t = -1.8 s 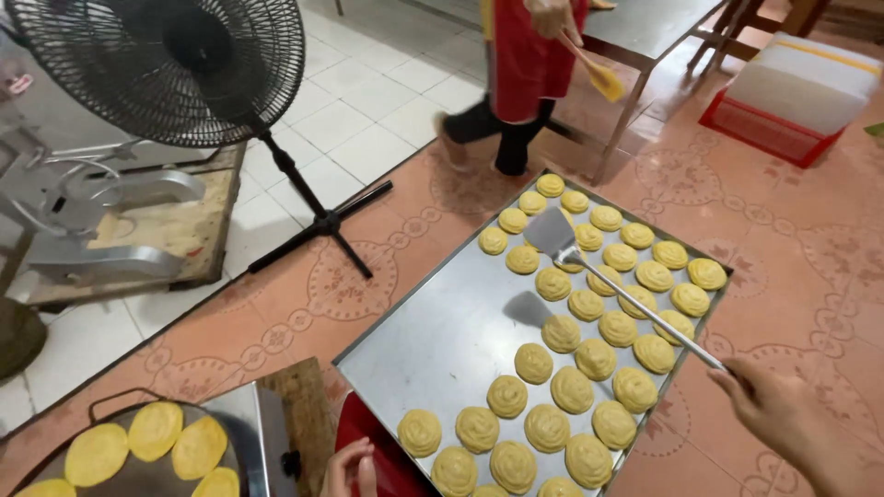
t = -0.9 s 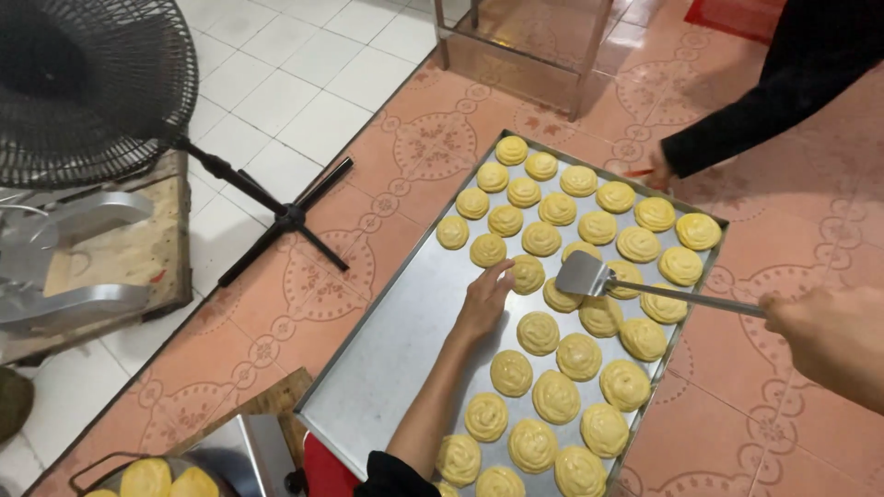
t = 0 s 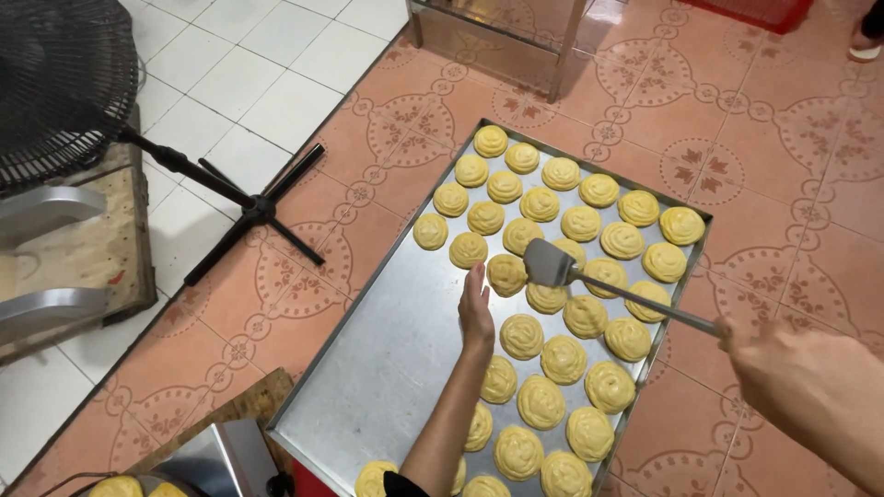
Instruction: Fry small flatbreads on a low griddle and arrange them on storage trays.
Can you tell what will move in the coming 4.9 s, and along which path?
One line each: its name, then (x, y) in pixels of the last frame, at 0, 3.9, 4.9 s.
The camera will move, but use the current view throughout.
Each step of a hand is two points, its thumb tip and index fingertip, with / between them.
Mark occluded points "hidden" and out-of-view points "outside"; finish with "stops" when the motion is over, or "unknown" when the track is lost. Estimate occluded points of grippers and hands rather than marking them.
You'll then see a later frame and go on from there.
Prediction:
coiled yellow dough round: (507, 273) outside outside
left hand: (470, 274)/(482, 262) outside outside
right hand: (745, 347)/(746, 334) outside outside

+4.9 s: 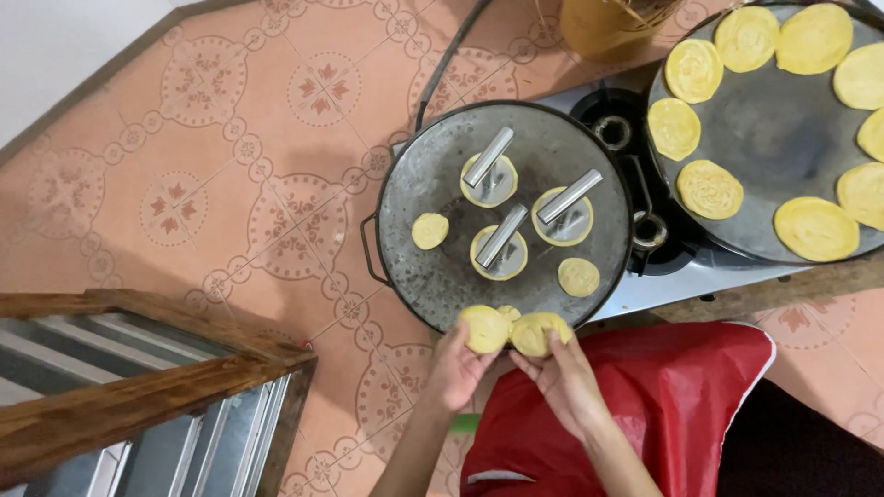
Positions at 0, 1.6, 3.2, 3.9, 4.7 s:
long metal spatula: hidden hidden hidden (704, 329) (819, 276)
steel T-handle dough press: (566, 208) (566, 208) (566, 208) (602, 191) (817, 139)
steel T-handle dough press: (500, 246) (500, 246) (516, 265) (565, 273) (565, 273)
round yellow flatbread: (562, 217) (562, 217) (562, 217) (605, 205) (831, 141)
coiled yellow dough round: (483, 329) (430, 291) stops
coiled yellow dough round: (539, 333) (467, 312) stops
left hand: (463, 323)/(477, 309) (522, 339)/(528, 328) (530, 265)/(537, 256) (600, 182)/(586, 172) (799, 142)/(794, 117)

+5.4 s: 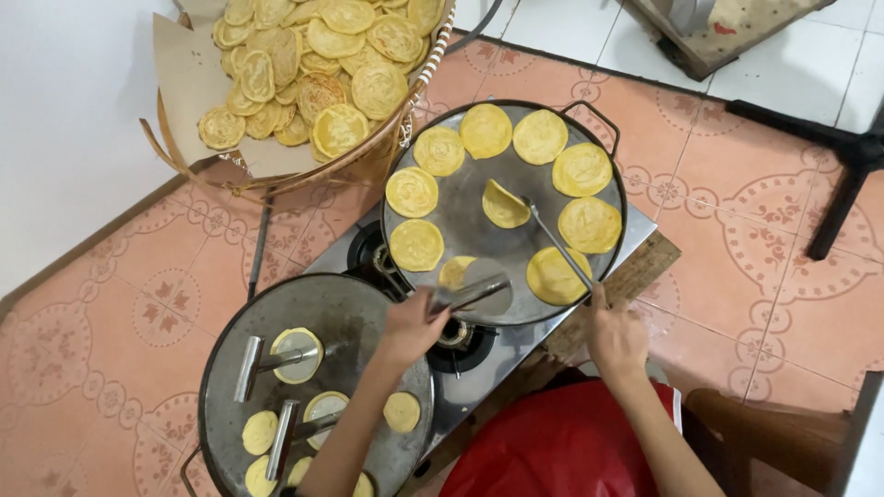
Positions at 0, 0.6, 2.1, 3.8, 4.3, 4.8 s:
long metal spatula: (559, 248) (589, 221) (515, 292) hidden hidden hidden
steel T-handle dough press: (467, 293) (314, 453) outside (259, 384) (256, 375) (259, 373)
round yellow flatbread: (504, 206) (506, 180) stops
coiled yellow dough round: (260, 432) (260, 432) (260, 432) hidden (276, 377) (278, 376)
left hand: (446, 309)/(434, 297) (292, 491)/(284, 486) outside (261, 368)/(254, 362) (260, 363)/(254, 358) (261, 359)/(252, 354)
right hand: (599, 311)/(600, 286) (618, 249)/(637, 250) (578, 338)/(592, 334) unknown

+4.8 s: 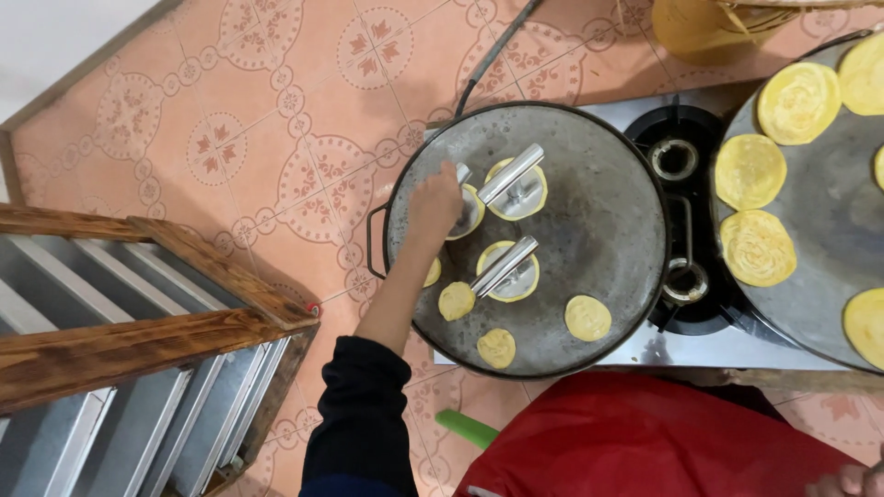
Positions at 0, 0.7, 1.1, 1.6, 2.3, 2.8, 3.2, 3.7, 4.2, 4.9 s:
long metal spatula: hidden outside outside (754, 308) (838, 367) (821, 370) (856, 394) (855, 398) outside outside
steel T-handle dough press: (460, 202) (461, 199) (441, 233) stops
steel T-handle dough press: (514, 184) (514, 184) (516, 176) (724, 169) (883, 216) outside (853, 328) (708, 289) (670, 304) (628, 318)
round yellow flatbread: (515, 191) (515, 191) (515, 191) (708, 176) (849, 211) (867, 213) (865, 279) (819, 284) (816, 305) (822, 307)
coiled yellow dough round: (466, 213) (465, 211) (443, 234) stops
left hand: (451, 182)/(443, 171) (455, 181)/(436, 161) (515, 166)/(506, 149) (688, 164)/(679, 137) (837, 213)/(840, 177) (840, 240)/(859, 211) (781, 336)/(823, 320) (641, 294)/(655, 270) (607, 303)/(617, 284) (564, 316)/(574, 303)

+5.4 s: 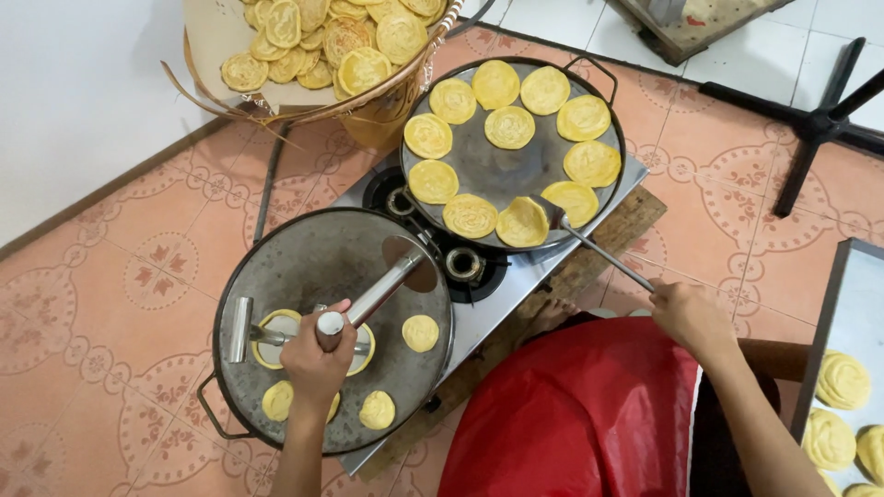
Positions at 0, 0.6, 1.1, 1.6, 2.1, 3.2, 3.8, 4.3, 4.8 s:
long metal spatula: (601, 254) (626, 234) (570, 220) (605, 215) (597, 198) (450, 242) (465, 229) (447, 225) (432, 226)
steel T-handle dough press: (377, 293) (383, 292) (358, 314) (346, 322) (325, 323) (347, 257) (363, 263) stops
coiled yellow dough round: (420, 333) (420, 333) (420, 333) (420, 333) (420, 333) hidden hidden hidden (371, 265)
left hand: (345, 320)/(335, 308) (351, 317)/(338, 306) (318, 344)/(306, 344) (309, 355)/(299, 355) (282, 347)/(271, 350) (335, 251)/(320, 253) (351, 259)/(338, 256) (355, 263)/(340, 259) (359, 265)/(342, 261)
right hand: (657, 301)/(660, 295) (682, 286)/(672, 255) (635, 227)/(617, 212) (687, 241)/(684, 236) (691, 260)/(685, 251) (514, 289)/(512, 277) (529, 279)/(522, 264) (509, 277)/(502, 260) (498, 278)/(491, 262)

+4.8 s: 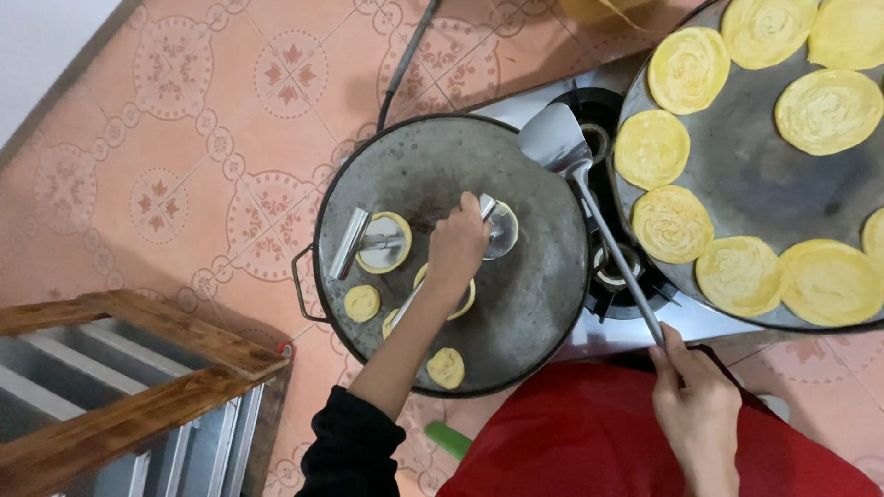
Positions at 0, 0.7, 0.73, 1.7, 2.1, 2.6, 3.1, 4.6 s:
long metal spatula: (605, 232) (613, 228) (613, 228) (652, 234) (678, 242) (696, 260) (800, 293) (837, 282)
steel T-handle dough press: (492, 222) (496, 220) (497, 220) (493, 234) (494, 260) stops
steel T-handle dough press: (437, 294) (437, 294) (437, 294) (437, 294) (437, 294) (442, 285) (581, 294) (790, 183)
round yellow flatbread: (446, 291) (446, 291) (446, 291) (446, 291) (446, 291) (448, 291) (596, 288) (791, 149)
coiled yellow dough round: (499, 229) (500, 230) (500, 230) (497, 238) (498, 254) stops
left hand: (486, 226)/(468, 215) (485, 230)/(469, 218) (485, 231)/(469, 218) (475, 226)/(463, 214) (491, 216)/(460, 183) (438, 278)/(421, 267) (557, 284)/(531, 269) (743, 206)/(747, 177)
right hand: (663, 355)/(666, 328) (669, 355)/(673, 332) (669, 355)/(673, 332) (700, 363)/(708, 334) (713, 360)/(722, 337) (719, 369)/(725, 346) (813, 425)/(812, 403) (844, 400)/(842, 381)

